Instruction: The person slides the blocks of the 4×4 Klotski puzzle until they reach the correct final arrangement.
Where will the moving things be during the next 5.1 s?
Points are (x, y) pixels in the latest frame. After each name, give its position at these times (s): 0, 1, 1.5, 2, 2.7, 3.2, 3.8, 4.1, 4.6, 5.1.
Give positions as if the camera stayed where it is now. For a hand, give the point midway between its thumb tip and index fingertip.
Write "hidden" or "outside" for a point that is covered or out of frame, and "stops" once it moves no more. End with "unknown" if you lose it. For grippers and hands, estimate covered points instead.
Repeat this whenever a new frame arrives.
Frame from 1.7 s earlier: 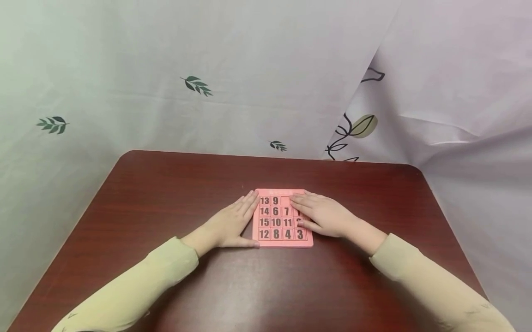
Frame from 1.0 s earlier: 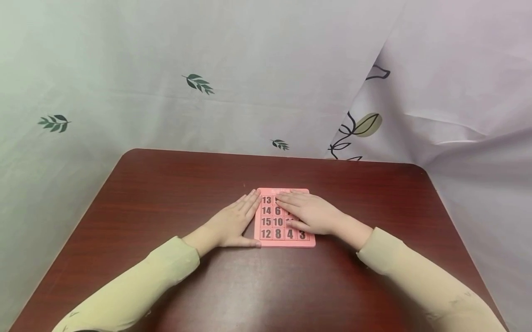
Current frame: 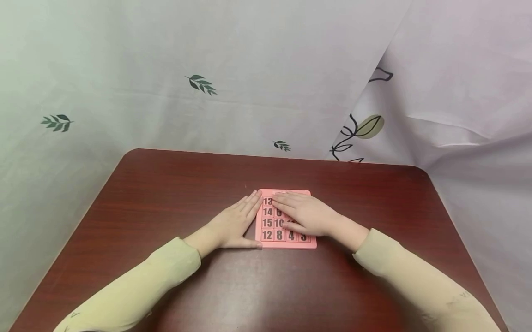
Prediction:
pink tile number 13: (268, 201) (278, 201) stops
pink tile number 14: (268, 212) (268, 212) (267, 211) (267, 201) stops
pink tile number 15: (268, 223) (268, 223) (268, 223) (268, 223) (267, 222) (267, 213) stops
pink tile number 12: (267, 235) (267, 235) (267, 235) (267, 235) (267, 235) (267, 235) (267, 233) (267, 223) stops
right hand: (273, 216) (277, 217) (269, 222) (268, 212) (268, 238) (267, 230) (270, 248) (268, 238) (284, 248) (274, 251)

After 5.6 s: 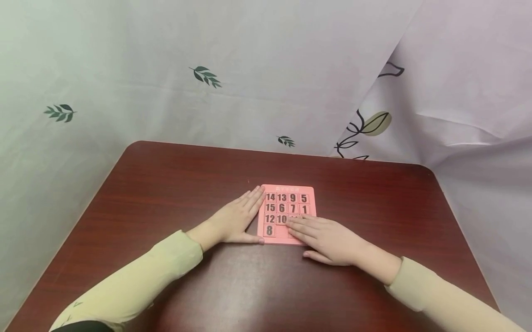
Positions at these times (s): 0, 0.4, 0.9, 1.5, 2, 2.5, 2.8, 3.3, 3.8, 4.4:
pink tile number 2: (305, 219) (305, 219) (305, 219) (305, 219) (305, 219) (306, 222) (307, 232) stops
pink tile number 1: (304, 209) (304, 209) (304, 209) (304, 209) (304, 209) (304, 209) (304, 209) (305, 209) (306, 220) (306, 220)
right hand: (291, 245) (291, 247) (290, 244) (306, 248) (299, 246) (309, 243) (310, 251) (308, 231) (305, 232) (307, 225)

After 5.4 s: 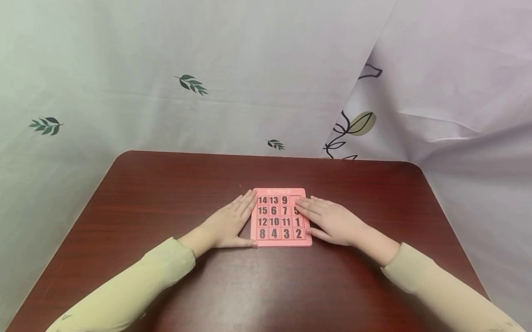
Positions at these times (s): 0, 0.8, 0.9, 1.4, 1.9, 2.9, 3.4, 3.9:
pink tile number 9: (284, 200) (294, 200) (295, 200) hidden hidden hidden hidden (295, 199)
pink tile number 14: (263, 200) (263, 200) (263, 200) (263, 200) (263, 200) (263, 200) (272, 199) (274, 199)
right hand: (297, 221) (292, 213) (293, 213) (277, 211) (280, 212) (264, 213) (272, 214) (264, 222)

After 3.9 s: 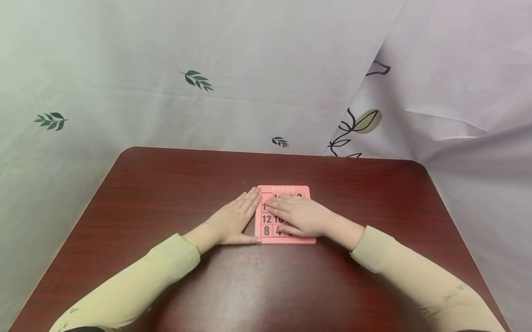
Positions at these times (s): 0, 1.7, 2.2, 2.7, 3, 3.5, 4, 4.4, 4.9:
pink tile number 12: (267, 219) (267, 209) stops
pink tile number 8: (267, 231) (267, 231) (267, 230) (267, 219) stops
pink tile number 4: (278, 231) (278, 231) (278, 231) (278, 231) (277, 231) (275, 231) (266, 231) stops
pink tile number 3: hidden hidden hidden hidden hidden hidden hidden (291, 231) (278, 231)
right hand: (269, 219) (270, 228) (270, 250) (269, 235) (278, 241) (277, 247) (278, 245) (294, 248) (283, 248)

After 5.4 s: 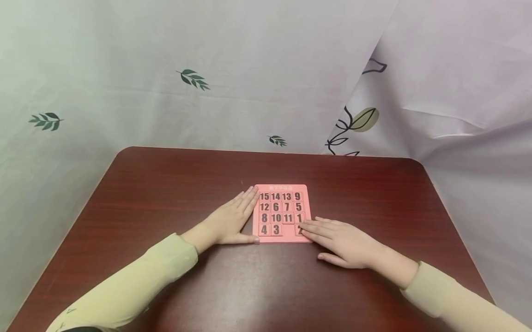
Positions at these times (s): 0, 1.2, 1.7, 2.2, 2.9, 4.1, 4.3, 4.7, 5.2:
pink tile number 2: (301, 230) (288, 230) stops
pink tile number 1: (299, 218) (300, 221) (301, 231) stops
pink tile number 5: (298, 207) (298, 207) (298, 207) (299, 212) (300, 218) (300, 218) (300, 218) (300, 218) hidden
right hand: (305, 247) (306, 241) (306, 236) (303, 230) (300, 212) (290, 210) (297, 210) (288, 207) (279, 208)

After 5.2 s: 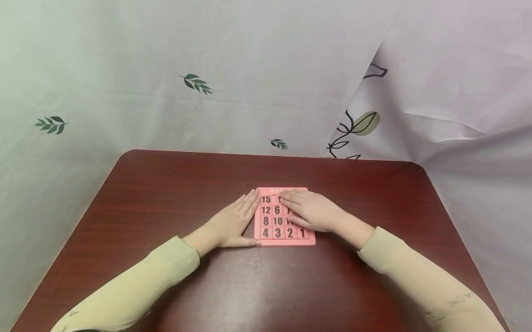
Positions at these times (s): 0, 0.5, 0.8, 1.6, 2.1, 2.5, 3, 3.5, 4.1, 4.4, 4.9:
pink tile number 15: (266, 199) (266, 199) (267, 200) (277, 199) stops
pink tile number 12: (266, 210) (266, 210) (266, 210) (266, 210) (266, 209) (266, 201) stops
pink tile number 8: (266, 221) (266, 221) (266, 221) (266, 221) (266, 221) (266, 221) (266, 220) (267, 210) stops
pink tile number 4: (265, 233) (265, 233) (265, 233) (265, 233) (265, 233) (265, 233) (265, 233) (265, 233) (266, 232) (266, 221) (266, 220)
right hand: (280, 211) (282, 211) (269, 210) (278, 210) (267, 224) (265, 214) (267, 233) (266, 221) (268, 248) (266, 238) (281, 249)

